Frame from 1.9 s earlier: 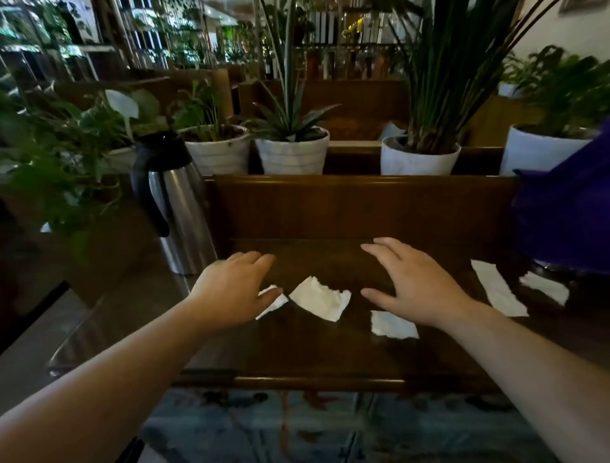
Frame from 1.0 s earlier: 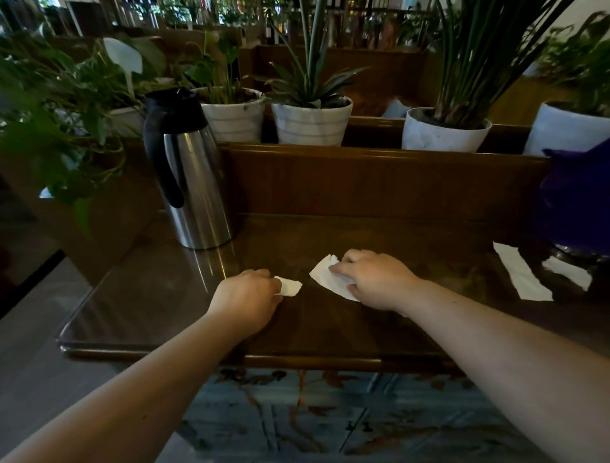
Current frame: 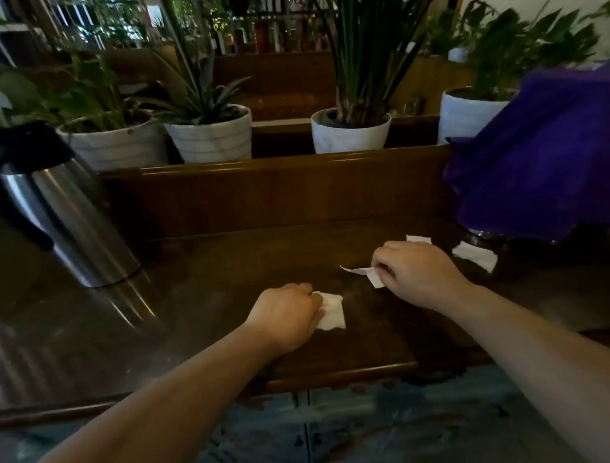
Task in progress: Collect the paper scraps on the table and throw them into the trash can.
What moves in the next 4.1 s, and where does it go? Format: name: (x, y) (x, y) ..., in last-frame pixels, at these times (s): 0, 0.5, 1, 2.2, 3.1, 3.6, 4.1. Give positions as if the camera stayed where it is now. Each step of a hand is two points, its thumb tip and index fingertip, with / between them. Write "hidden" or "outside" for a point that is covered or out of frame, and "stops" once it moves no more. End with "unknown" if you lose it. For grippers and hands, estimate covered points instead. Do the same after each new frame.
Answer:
small white paper scrap: (326, 300) (351, 285) (379, 261) (504, 242) (543, 257) outside outside
wide white paper scrap: (368, 274) (419, 260) (416, 258) (562, 251) (578, 268) outside outside
square white paper scrap: (332, 315) (343, 294) (367, 271) (485, 253) (521, 261) outside outside
long white paper strip: (418, 242) (418, 242) (428, 261) (553, 267) (567, 277) outside outside
short white paper strip: (476, 256) (476, 256) (476, 256) (492, 259) (525, 261) outside outside
left hand: (329, 306)/(323, 300) (348, 287)/(346, 285) (375, 267)/(371, 262) (495, 242)/(485, 239) (532, 258)/(521, 257) outside/(609, 378) outside
right hand: (372, 265)/(369, 268) (428, 253)/(427, 256) (427, 278)/(425, 262) (574, 254)/(575, 254) (586, 271)/(587, 268) outside outside

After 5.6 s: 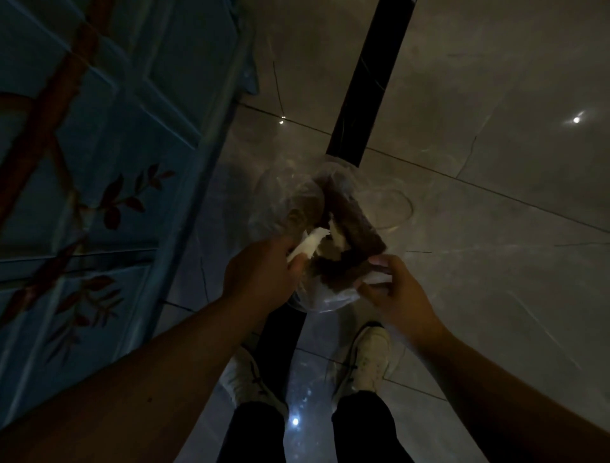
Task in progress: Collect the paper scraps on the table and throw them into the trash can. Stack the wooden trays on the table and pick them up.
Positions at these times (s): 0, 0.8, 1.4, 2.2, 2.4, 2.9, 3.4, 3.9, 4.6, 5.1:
left hand: (305, 249)/(295, 252) (432, 198)/(376, 74) unknown
right hand: (356, 282)/(367, 258) (468, 249)/(491, 108) unknown

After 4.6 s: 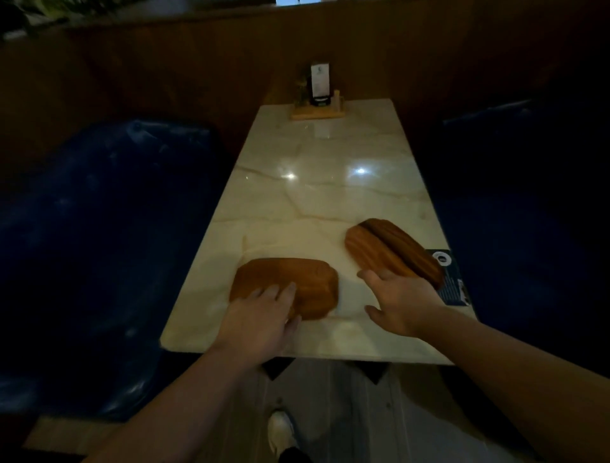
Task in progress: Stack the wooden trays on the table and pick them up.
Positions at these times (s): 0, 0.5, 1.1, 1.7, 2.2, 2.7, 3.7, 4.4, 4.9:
plain brown wooden tray: (285, 287) (285, 287) (283, 287) (342, 263) (385, 248) (393, 253) (390, 257) (377, 239) (323, 229)
left hand: (303, 310)/(295, 273) (253, 272)/(247, 247) (253, 280)/(244, 270) (295, 245)/(295, 240) (358, 216)/(357, 213) (368, 224)/(368, 217) (371, 227)/(360, 225) (328, 229)/(321, 232) (258, 237)/(260, 231)
right hand: (362, 304)/(358, 270) (320, 278)/(334, 253) (320, 286)/(338, 276) (385, 271)/(393, 265) (426, 277)/(427, 281) (435, 281)/(433, 285) (428, 281)/(433, 284) (427, 236)/(428, 239) (380, 208)/(372, 212)

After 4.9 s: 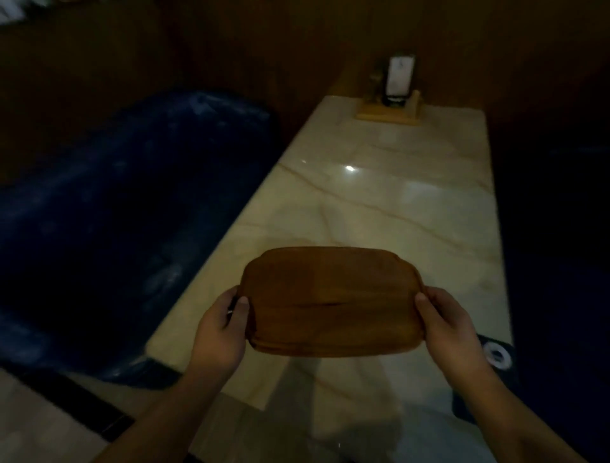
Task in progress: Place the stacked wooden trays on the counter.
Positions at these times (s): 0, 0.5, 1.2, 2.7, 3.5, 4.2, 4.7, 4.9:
plain brown wooden tray: (332, 301) outside hidden hidden hidden hidden hidden hidden
left hand: (245, 292)/(253, 282) outside unknown
right hand: (420, 290)/(408, 290) (39, 411)/(52, 378) unknown

